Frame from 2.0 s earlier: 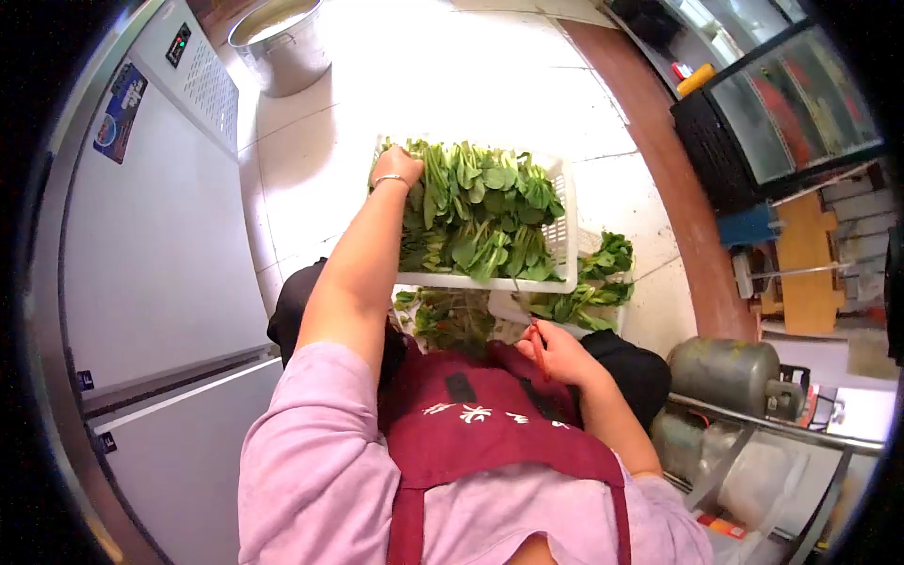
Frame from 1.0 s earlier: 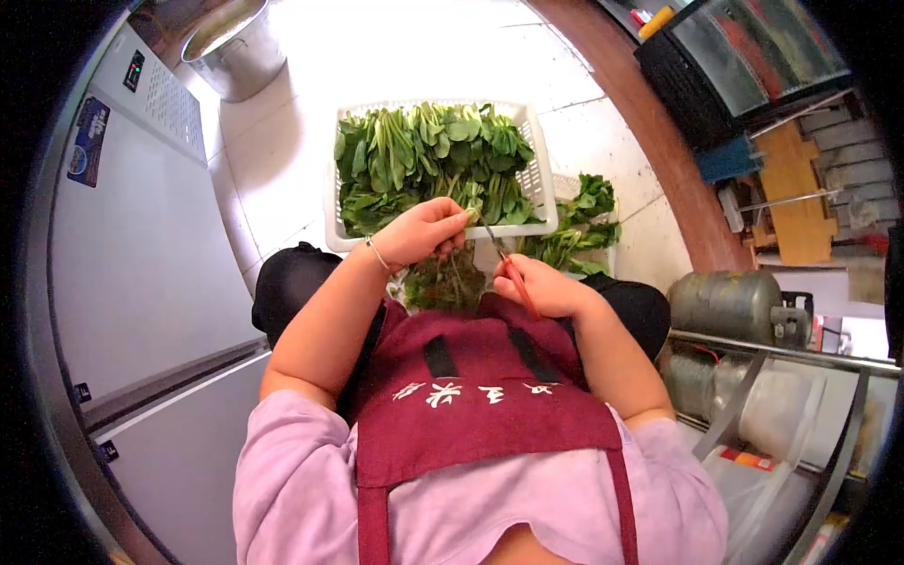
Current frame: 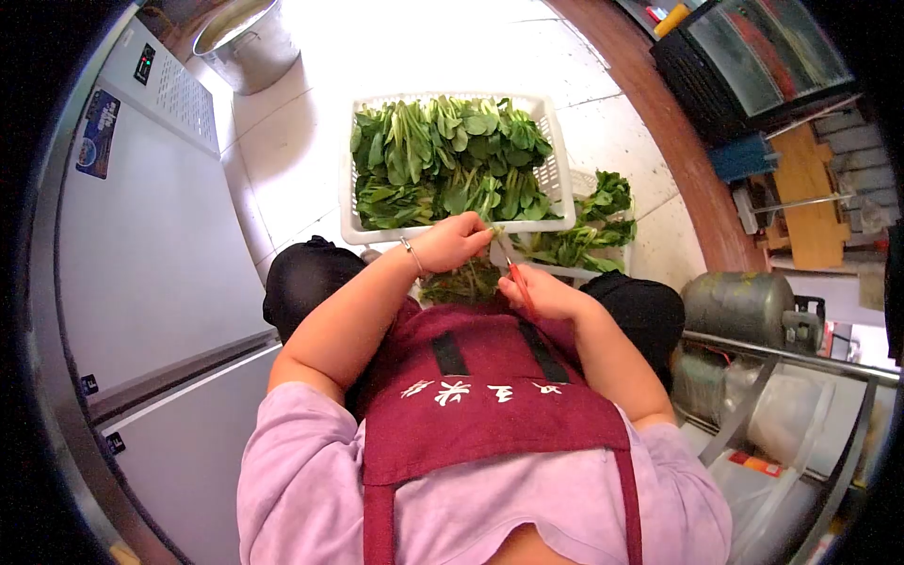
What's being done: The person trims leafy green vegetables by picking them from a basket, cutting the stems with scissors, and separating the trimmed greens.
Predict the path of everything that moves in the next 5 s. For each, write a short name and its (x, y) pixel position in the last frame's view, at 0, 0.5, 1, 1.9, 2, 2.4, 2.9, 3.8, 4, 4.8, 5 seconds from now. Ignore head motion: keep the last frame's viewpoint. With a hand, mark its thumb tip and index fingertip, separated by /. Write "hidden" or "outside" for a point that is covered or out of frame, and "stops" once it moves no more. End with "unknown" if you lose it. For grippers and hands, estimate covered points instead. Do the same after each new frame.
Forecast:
red-handled scissors: (513, 268) (512, 282) (534, 308) (520, 292) (518, 292) (514, 289) (511, 287) (509, 270) (510, 275) (509, 291) (511, 299)
small bok choy: (480, 240) (478, 261) (479, 277) hidden hidden hidden hidden hidden hidden hidden hidden
small bok choy: hidden hidden hidden hidden hidden (404, 122) (391, 125) (466, 254) (467, 261) (464, 274) (466, 281)
left hand: (492, 234)/(480, 242) (493, 254)/(479, 259) (496, 272)/(486, 284) (470, 180)/(460, 194) (430, 138)/(422, 141) (418, 116)/(395, 115) (379, 104)/(383, 102) (475, 248)/(471, 258) (477, 258)/(471, 266) (479, 266)/(468, 279) (482, 275)/(471, 288)
right hand: (497, 283)/(509, 289) (502, 291)/(513, 311) (520, 313)/(535, 339) (512, 302)/(526, 315) (511, 300)/(523, 313) (509, 299)/(522, 310) (507, 299)/(520, 312) (497, 294)/(507, 290) (503, 298)/(511, 296) (501, 305)/(517, 319) (502, 310)/(518, 326)

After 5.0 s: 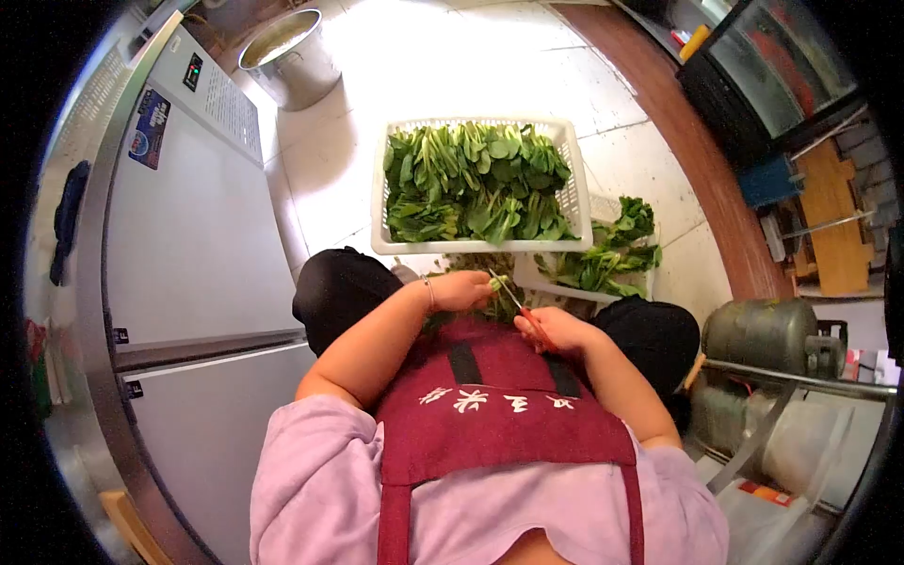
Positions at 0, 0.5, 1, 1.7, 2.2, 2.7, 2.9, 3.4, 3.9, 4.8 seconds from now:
red-handled scissors: (523, 311) (530, 312) (545, 284) (532, 298) (529, 297) (527, 299) (527, 297) (524, 298) (546, 285) (584, 248)
small bok choy: (480, 291) (484, 293) (473, 251) (409, 192) (424, 211) hidden hidden hidden hidden hidden
small bok choy: hidden hidden hidden hidden hidden hidden (416, 152) (415, 140) (481, 201) (529, 265)
left hand: (495, 286)/(485, 299) (499, 290)/(490, 304) (456, 204)/(472, 209) (396, 153)/(406, 154) (455, 217)/(450, 210) (427, 154)/(417, 152) (430, 155)/(416, 157) (407, 131)/(404, 133) (471, 187)/(478, 186) (522, 257)/(533, 233)
right hand: (512, 321)/(529, 338) (520, 322)/(536, 341) (535, 290)/(535, 309) (521, 303)/(531, 321) (520, 308)/(535, 320) (519, 310)/(532, 321) (519, 308)/(531, 320) (517, 305)/(529, 318) (536, 293)/(536, 305) (558, 274)/(559, 272)

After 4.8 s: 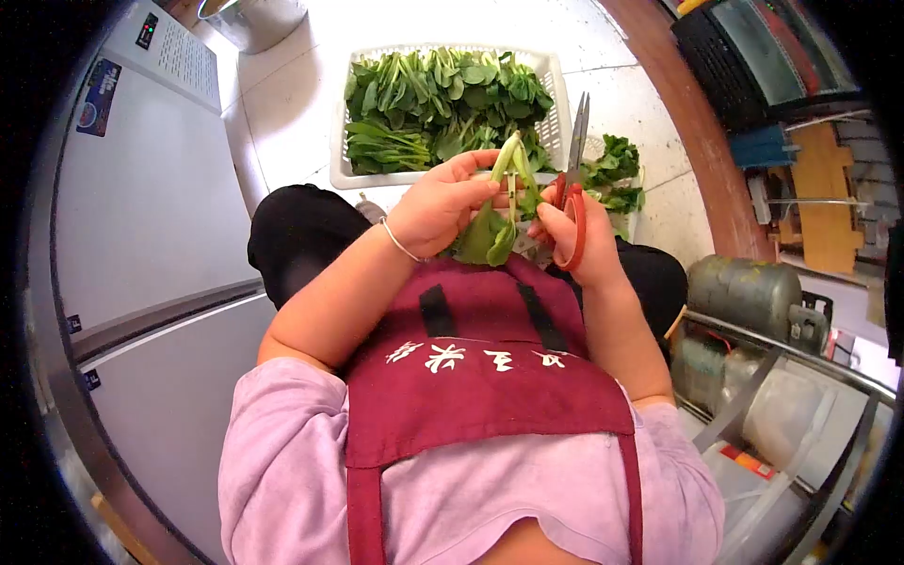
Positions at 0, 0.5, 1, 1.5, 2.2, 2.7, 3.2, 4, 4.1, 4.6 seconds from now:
red-handled scissors: (572, 178) (577, 184) (583, 186) (587, 186) (553, 196) (539, 224) (540, 226) (539, 232) (536, 236) (535, 216)
small bok choy: (506, 195) (508, 197) (509, 203) (510, 204) (493, 201) (477, 191) (479, 184) (473, 166) (473, 160) (471, 158)
left hand: (498, 184)/(512, 159) (496, 183)/(513, 161) (495, 183)/(517, 165) (494, 183)/(522, 167) (489, 186)/(498, 176) (471, 179)/(477, 168) (472, 177)/(480, 166) (468, 157)/(477, 149) (466, 151)/(475, 141) (465, 161)/(472, 149)
right hand: (540, 207)/(541, 204) (546, 213)/(543, 201) (557, 211)/(547, 201) (562, 212)/(554, 200) (534, 215)/(535, 217) (535, 243)/(551, 239) (539, 241)/(557, 241) (540, 250)/(559, 248) (539, 251)/(558, 249) (536, 231)/(550, 229)

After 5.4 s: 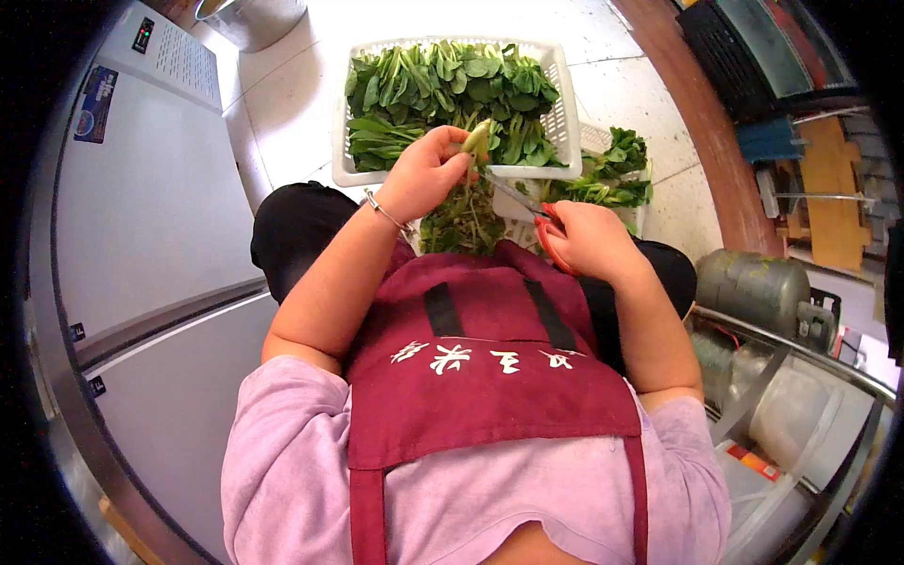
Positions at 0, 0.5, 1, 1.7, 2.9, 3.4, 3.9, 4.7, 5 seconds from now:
red-handled scissors: (541, 213) (542, 214) (549, 200) (543, 213) (514, 244) (509, 242) stops
small bok choy: (473, 154) (472, 153) (470, 154) (468, 163) (428, 165) (407, 140) hidden hidden hidden
small bok choy: hidden hidden hidden hidden hidden hidden (394, 68) (370, 98) (458, 180)
left hand: (468, 158)/(475, 145) (467, 155)/(476, 143) (467, 155)/(473, 147) (469, 168)/(471, 167) (443, 155)/(432, 158) (423, 138)/(413, 131) (414, 63)/(393, 69) (366, 66)/(379, 80) (466, 179)/(460, 186)
right hand: (542, 228)/(561, 227) (544, 227)/(560, 228) (548, 219)/(563, 219) (528, 237)/(547, 230) (502, 257)/(526, 267) (502, 259)/(521, 264) (498, 256)/(521, 261) (497, 248)/(513, 252) (488, 253)/(497, 254)

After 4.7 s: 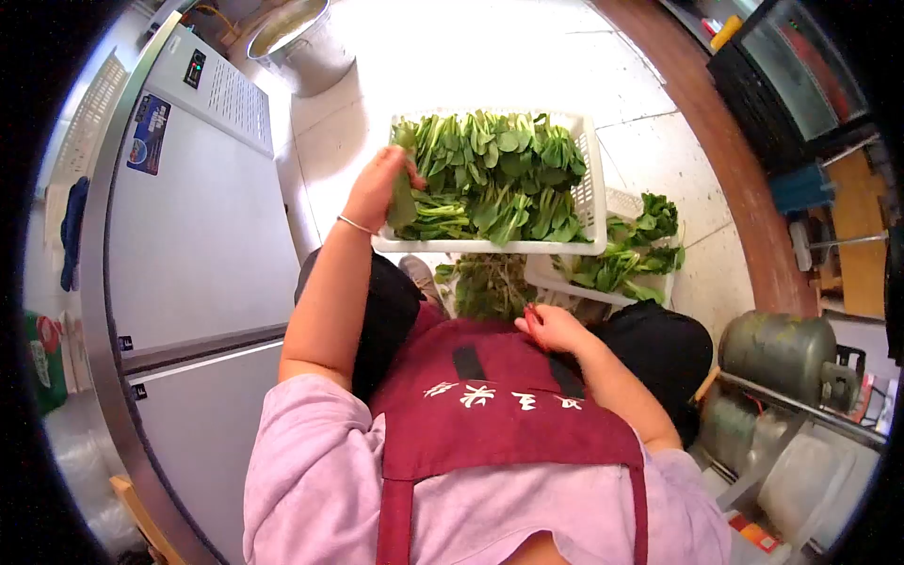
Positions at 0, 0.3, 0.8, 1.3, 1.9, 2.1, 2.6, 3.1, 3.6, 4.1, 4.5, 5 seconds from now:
small bok choy: (403, 181) (481, 261) (492, 291) (484, 295) (493, 208) (507, 214) (518, 195) hidden hidden hidden hidden hidden
left hand: (398, 150)/(410, 163) (487, 262)/(483, 266) (497, 290)/(487, 287) (495, 291)/(483, 291) (504, 206)/(490, 202) (524, 223)/(501, 205) (533, 200)/(508, 189) (563, 226)/(550, 219) (419, 141)/(414, 140) (412, 139)/(408, 140) (425, 147)/(417, 148) (410, 133)/(405, 135)
right hand: (518, 322)/(533, 325) (506, 329)/(517, 328) (505, 332)/(518, 337) (507, 326)/(526, 342) (511, 330)/(527, 335) (515, 328)/(530, 332) (516, 326)/(526, 326) stops

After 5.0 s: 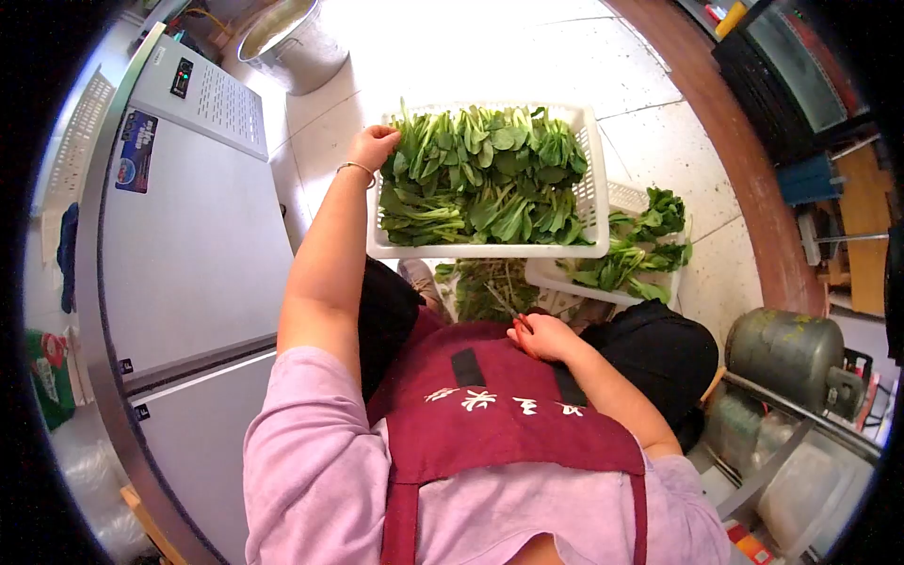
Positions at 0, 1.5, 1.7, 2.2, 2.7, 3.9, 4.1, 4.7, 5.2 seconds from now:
red-handled scissors: (517, 318) (606, 271) (625, 273) (632, 272) (638, 274) (549, 293) (534, 293) stops
small bok choy: (394, 147) (534, 300) (546, 294) (556, 295) (553, 285) hidden hidden hidden hidden
small bok choy: hidden hidden hidden hidden hidden hidden hidden (443, 129) (436, 147)
left hand: (400, 134)/(394, 136) (507, 300)/(503, 295) (492, 291)/(488, 288) (502, 293)/(499, 280) (494, 279)/(490, 283) (408, 134)/(400, 136) (409, 123)/(398, 123) (447, 109)/(436, 110) (403, 129)/(418, 124)
right hand: (511, 333)/(522, 334) (567, 291)/(569, 285) (591, 286)/(591, 278) (600, 286)/(598, 285) (602, 287)/(604, 281) (531, 305)/(538, 305) (523, 310)/(536, 307) stops

